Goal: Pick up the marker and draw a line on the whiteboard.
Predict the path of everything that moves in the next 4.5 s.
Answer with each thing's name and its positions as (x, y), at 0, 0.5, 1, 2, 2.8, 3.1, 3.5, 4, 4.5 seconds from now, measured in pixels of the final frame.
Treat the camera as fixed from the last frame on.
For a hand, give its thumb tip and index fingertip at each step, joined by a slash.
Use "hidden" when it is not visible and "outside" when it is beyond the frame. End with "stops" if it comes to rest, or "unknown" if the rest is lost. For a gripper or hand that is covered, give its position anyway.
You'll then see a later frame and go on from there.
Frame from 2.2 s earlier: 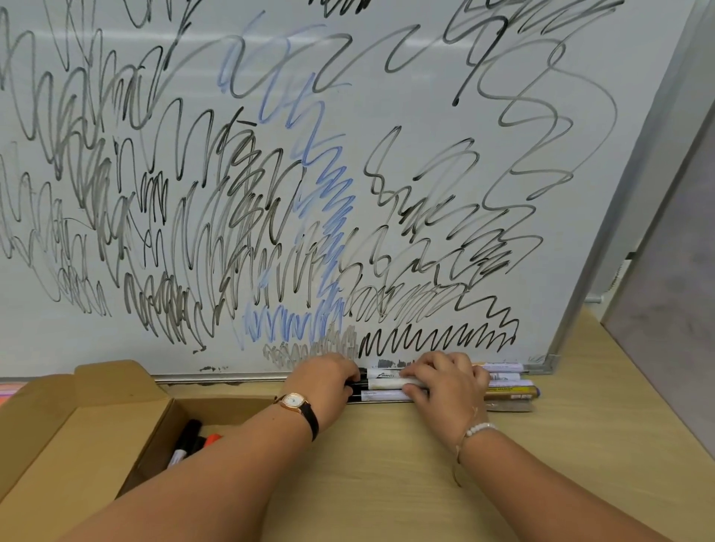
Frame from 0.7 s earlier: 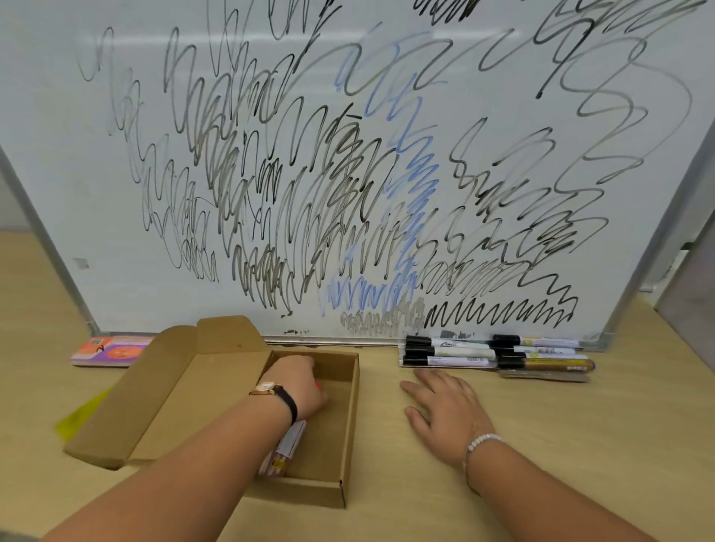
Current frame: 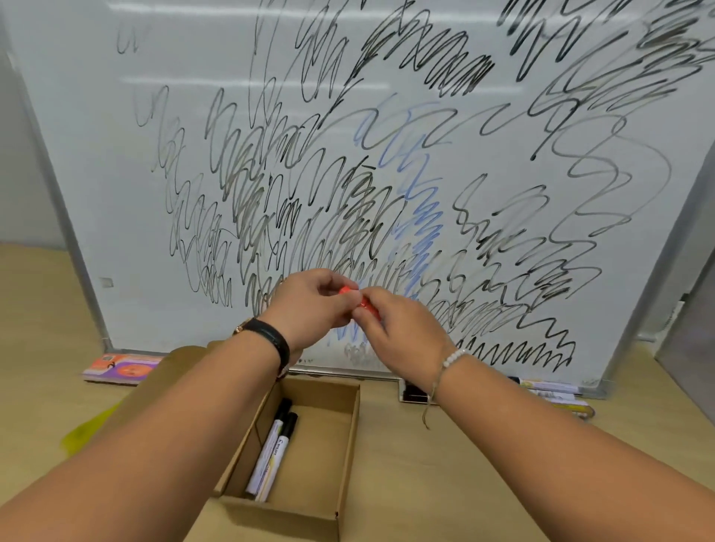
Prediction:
red marker: (366, 304) (316, 278) (233, 197) outside (196, 28) (205, 53) outside outside (233, 14)
red marker cap: (347, 293) (298, 265) hidden hidden hidden hidden hidden hidden hidden
left hand: (358, 294)/(359, 289) (309, 266)/(306, 262) (170, 137)/(168, 149) outside outside outside outside outside outside
right hand: (349, 305)/(349, 300) (306, 276)/(329, 296) (250, 207)/(217, 173) outside (182, 26)/(206, 39) (192, 54)/(217, 66) outside outside (216, 2)/(244, 14)

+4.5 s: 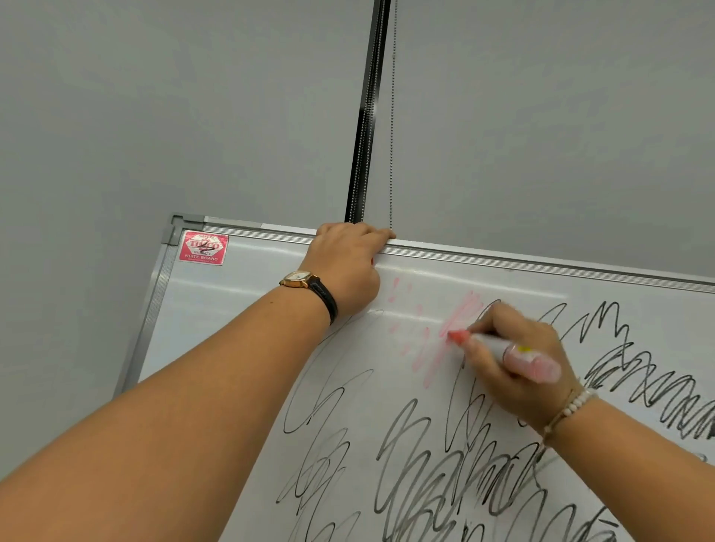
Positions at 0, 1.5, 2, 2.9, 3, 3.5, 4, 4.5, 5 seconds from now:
red marker: (504, 354) (476, 303) (446, 334) (496, 377) (467, 433) (510, 393) (470, 476) (467, 389) (446, 362)
right hand: (464, 331)/(470, 335) (443, 278)/(456, 286) (411, 310)/(421, 307) (455, 349)/(461, 358) (429, 391)/(436, 396) (467, 364)/(472, 372) (426, 441)/(436, 435) (426, 362)/(440, 367) (410, 333)/(427, 338)

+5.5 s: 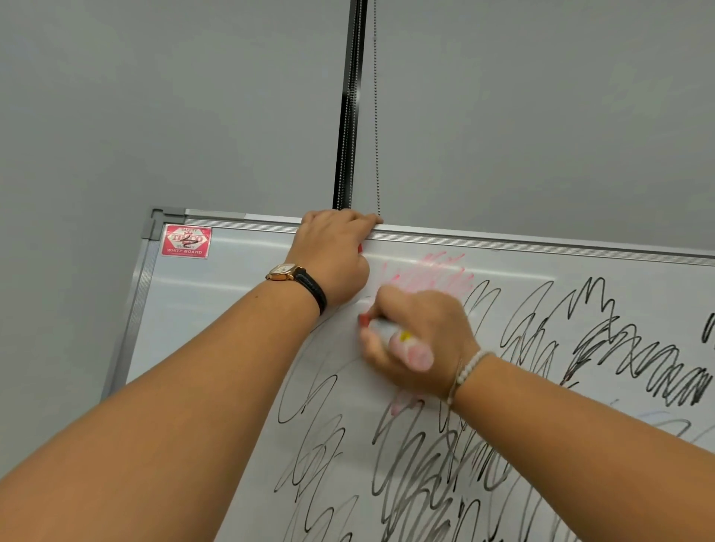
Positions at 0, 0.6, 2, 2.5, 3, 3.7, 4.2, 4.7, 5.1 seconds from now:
red marker: (397, 341) (468, 366) (454, 282) (561, 261) (582, 288) (544, 338) (556, 348) (574, 346) (536, 411)
right hand: (361, 321)/(377, 318) (432, 333)/(444, 340) (423, 261)/(435, 273) (541, 241)/(540, 262) (558, 263)/(558, 285) (508, 311)/(512, 328) (518, 322)/(520, 341) (532, 321)/(533, 344) (495, 376)/(504, 389)

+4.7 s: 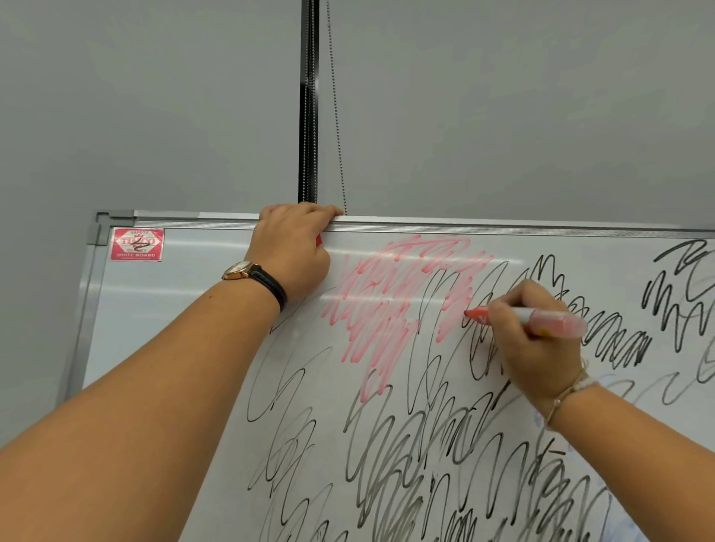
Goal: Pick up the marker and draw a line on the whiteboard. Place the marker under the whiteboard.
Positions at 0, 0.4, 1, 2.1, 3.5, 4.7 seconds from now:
red marker: (526, 321) (495, 385) (502, 340) outside outside outside
red marker cap: (320, 239) (319, 240) (319, 243) (401, 488) outside outside
left hand: (312, 237)/(337, 204) (312, 238)/(336, 205) (308, 238)/(333, 196) (420, 433)/(417, 472) outside outside
right hand: (487, 300)/(490, 322) (455, 356)/(466, 367) (454, 336)/(453, 318) (536, 539)/(533, 513) outside outside

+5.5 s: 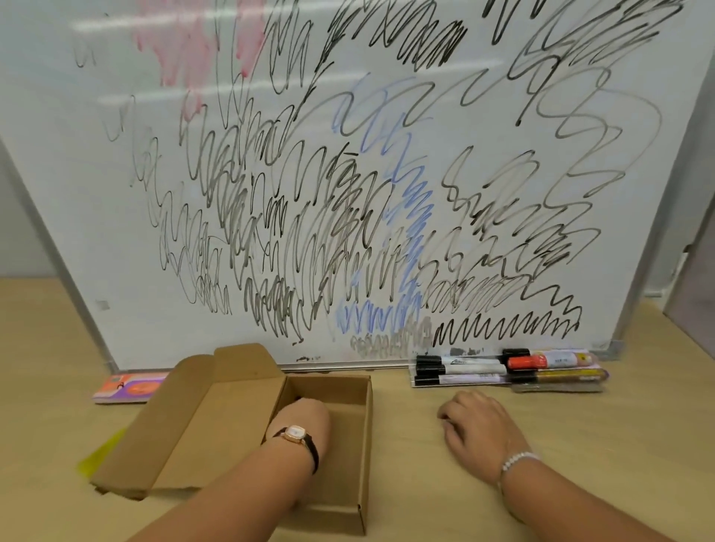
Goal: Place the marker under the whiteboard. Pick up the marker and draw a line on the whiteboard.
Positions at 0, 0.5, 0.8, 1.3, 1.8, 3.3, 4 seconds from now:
black marker with pale barrel: hidden (363, 289) (366, 205) (415, 44) outside outside (500, 28)
black marker cap: hidden (333, 271) (342, 197) (348, 26) outside outside outside
left hand: (310, 413)/(312, 418) (361, 282)/(349, 275) (365, 190)/(357, 216) (349, 18)/(346, 35) outside outside outside
right hand: (446, 425)/(442, 430) (352, 301)/(350, 282) (354, 205)/(362, 212) (422, 63)/(412, 49) outside outside outside/(472, 20)

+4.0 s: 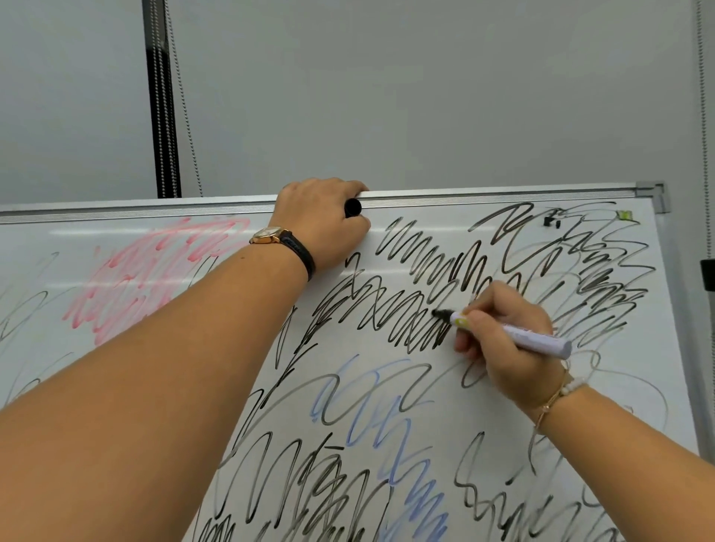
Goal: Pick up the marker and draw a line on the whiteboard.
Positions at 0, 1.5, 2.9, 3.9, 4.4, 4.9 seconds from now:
black marker with pale barrel: (503, 332) (563, 368) (474, 311) (439, 251) (490, 241) (516, 264)
right hand: (468, 302)/(469, 318) (523, 339)/(519, 351) (442, 287)/(447, 300) (413, 224)/(417, 239) (466, 213)/(463, 230) (490, 237)/(486, 252)

